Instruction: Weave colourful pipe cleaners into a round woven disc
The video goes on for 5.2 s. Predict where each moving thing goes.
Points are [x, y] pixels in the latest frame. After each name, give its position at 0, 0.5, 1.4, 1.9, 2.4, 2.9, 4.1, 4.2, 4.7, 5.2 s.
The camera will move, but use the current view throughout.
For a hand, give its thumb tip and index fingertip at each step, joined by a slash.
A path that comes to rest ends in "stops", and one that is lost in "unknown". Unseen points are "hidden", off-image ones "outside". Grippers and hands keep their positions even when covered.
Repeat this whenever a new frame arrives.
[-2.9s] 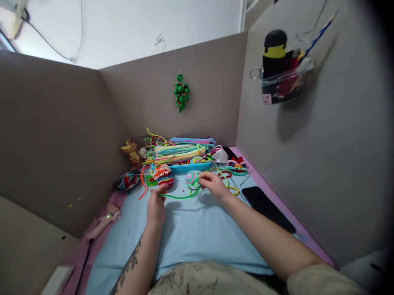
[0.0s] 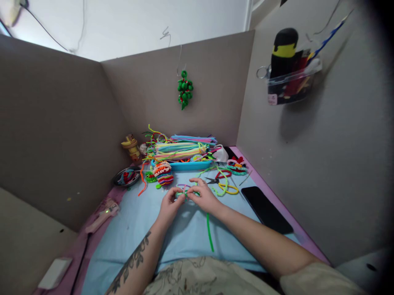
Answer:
green pipe cleaner: [208, 223] [203, 222] [204, 220] [203, 219] [202, 223] [201, 222] [176, 191] [176, 190] [174, 195] [172, 192]
left hand: [184, 195]/[183, 193] [187, 198]/[184, 190] [187, 198]/[187, 191] [187, 199]/[186, 192] [188, 198]/[187, 193] [187, 197]/[185, 193] [189, 201]/[188, 201] [189, 199]/[187, 194] [187, 199]/[182, 192] [188, 199]/[179, 190]

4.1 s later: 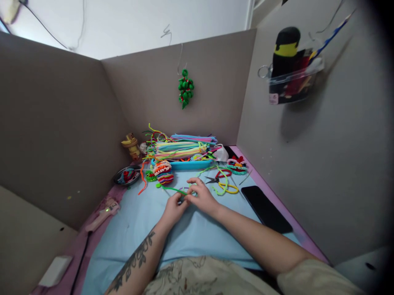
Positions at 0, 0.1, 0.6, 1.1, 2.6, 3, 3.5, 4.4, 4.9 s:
round woven pipe cleaner disc: [184, 194] [184, 194] [184, 191] [184, 191] [187, 187] [182, 187] [184, 191] [183, 186] [189, 181]
green pipe cleaner: [176, 190] [176, 189] [174, 194] [173, 191] [190, 170] [190, 172] [192, 170] [190, 174] [197, 171]
left hand: [190, 200]/[188, 200] [189, 198]/[187, 193] [187, 198]/[182, 192] [188, 198]/[179, 189] [186, 195]/[183, 188] [182, 190]/[176, 180] [182, 191]/[180, 182] [184, 194]/[180, 184] [187, 195]/[179, 191]
right hand: [186, 196]/[188, 197] [188, 189]/[187, 190] [186, 195]/[188, 194] [186, 193]/[188, 194] [192, 183]/[195, 186] [186, 192]/[187, 190] [190, 187]/[191, 187] [190, 186]/[195, 191] [195, 182]/[197, 184]

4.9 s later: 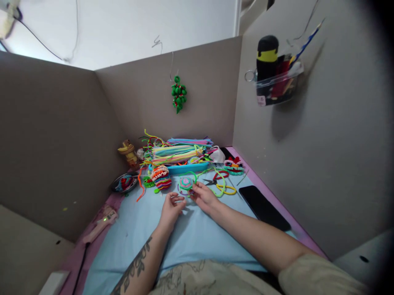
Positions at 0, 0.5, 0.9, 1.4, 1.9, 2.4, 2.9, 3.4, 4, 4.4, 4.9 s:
round woven pipe cleaner disc: [187, 184] [181, 190] [181, 190] [184, 187] [182, 191] [182, 193] [182, 190] [181, 192] [179, 190] [184, 194] [177, 192]
green pipe cleaner: [194, 175] [190, 177] [190, 177] [192, 176] [188, 178] [188, 180] [189, 178] [187, 178] [188, 181] [188, 193] [185, 189]
left hand: [185, 199]/[178, 195] [188, 201]/[180, 190] [188, 201]/[180, 192] [178, 196]/[169, 186] [183, 199]/[176, 185] [185, 202]/[182, 188] [181, 197]/[176, 186] [180, 198]/[175, 185] [182, 198]/[178, 189] [181, 200]/[178, 191] [177, 196]/[171, 189]
right hand: [192, 186]/[195, 188] [188, 191]/[191, 192] [188, 190]/[192, 192] [190, 188]/[193, 190] [187, 192]/[190, 195] [187, 191]/[191, 196] [188, 190]/[192, 194] [186, 193]/[191, 197] [189, 188]/[190, 193] [196, 185]/[193, 182] [195, 183]/[195, 182]

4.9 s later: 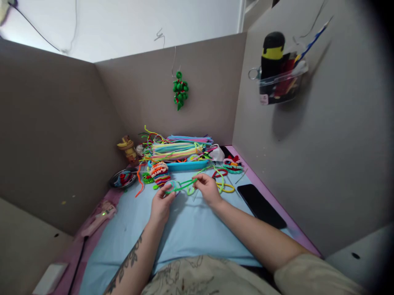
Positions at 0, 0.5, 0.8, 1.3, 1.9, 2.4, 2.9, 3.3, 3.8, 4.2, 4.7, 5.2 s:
round woven pipe cleaner disc: [176, 188] [180, 191] [180, 189] [173, 184] [173, 185] [176, 187] [178, 186] [177, 187] [175, 187] [166, 187] [178, 186] [180, 188]
green pipe cleaner: [184, 186] [192, 187] [189, 193] [180, 184] [177, 209] [187, 206] [194, 206] [193, 202] [188, 193] [178, 211] [191, 214] [196, 215]
left hand: [176, 193]/[171, 185] [183, 199]/[180, 191] [183, 200]/[179, 191] [175, 193]/[169, 186] [176, 193]/[170, 187] [180, 196]/[176, 190] [183, 198]/[180, 193] [183, 198]/[180, 193] [177, 193]/[172, 187] [172, 190]/[167, 187] [179, 195]/[177, 190] [181, 195]/[180, 189]
right hand: [195, 181]/[194, 179] [197, 180]/[198, 180] [189, 188]/[192, 189] [185, 194]/[182, 185] [179, 234]/[186, 231] [185, 191]/[186, 191] [185, 192]/[187, 186] [185, 193]/[186, 191] [185, 197]/[182, 193] [180, 220]/[176, 220] [185, 191]/[185, 190] [185, 192]/[186, 193]

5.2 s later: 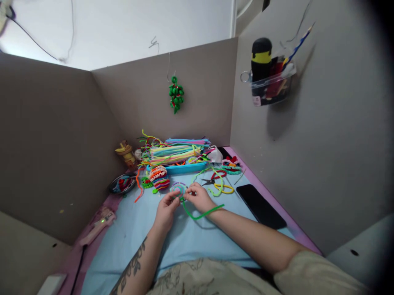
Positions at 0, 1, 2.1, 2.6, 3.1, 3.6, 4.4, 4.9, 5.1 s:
round woven pipe cleaner disc: [179, 192] [176, 193] [186, 186] [183, 190] [183, 193] [181, 194] [179, 195] stops
green pipe cleaner: [196, 218] [193, 186] [196, 178] [194, 179] [191, 181] [192, 181] [185, 189] stops
left hand: [180, 199]/[179, 193] [177, 196]/[172, 198] [176, 196]/[173, 194] [179, 199]/[174, 192] [184, 201]/[180, 189] [184, 202]/[181, 191] [178, 198]/[174, 189] stops
right hand: [184, 196]/[185, 196] [185, 196]/[183, 195] [194, 180]/[190, 183] [191, 184]/[186, 187] [189, 186]/[186, 191] [188, 186]/[186, 192] [196, 184]/[193, 182] [194, 184]/[192, 184] [195, 183]/[195, 181]

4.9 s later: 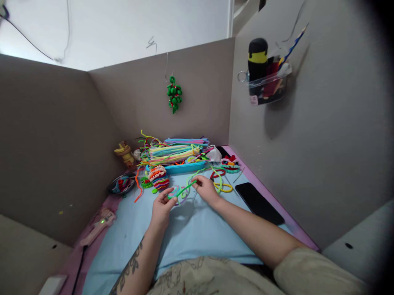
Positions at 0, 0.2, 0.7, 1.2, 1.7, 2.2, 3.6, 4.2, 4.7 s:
green pipe cleaner: [184, 189] [185, 189] [189, 190] [194, 193] [190, 190] [190, 190] [182, 194] [187, 205] [188, 203]
left hand: [177, 198]/[173, 189] [177, 197]/[173, 188] [183, 203]/[180, 193] [184, 205]/[183, 195] [182, 202]/[181, 193] [182, 202]/[182, 194] [178, 197]/[174, 190] [181, 200]/[177, 192] [180, 201]/[177, 193]
right hand: [193, 183]/[191, 183] [194, 182]/[194, 180] [192, 187]/[195, 187] [189, 189]/[195, 190] [186, 203]/[186, 198] [187, 203]/[182, 199] [186, 187]/[187, 192] [183, 194]/[185, 191] [183, 193]/[185, 193]

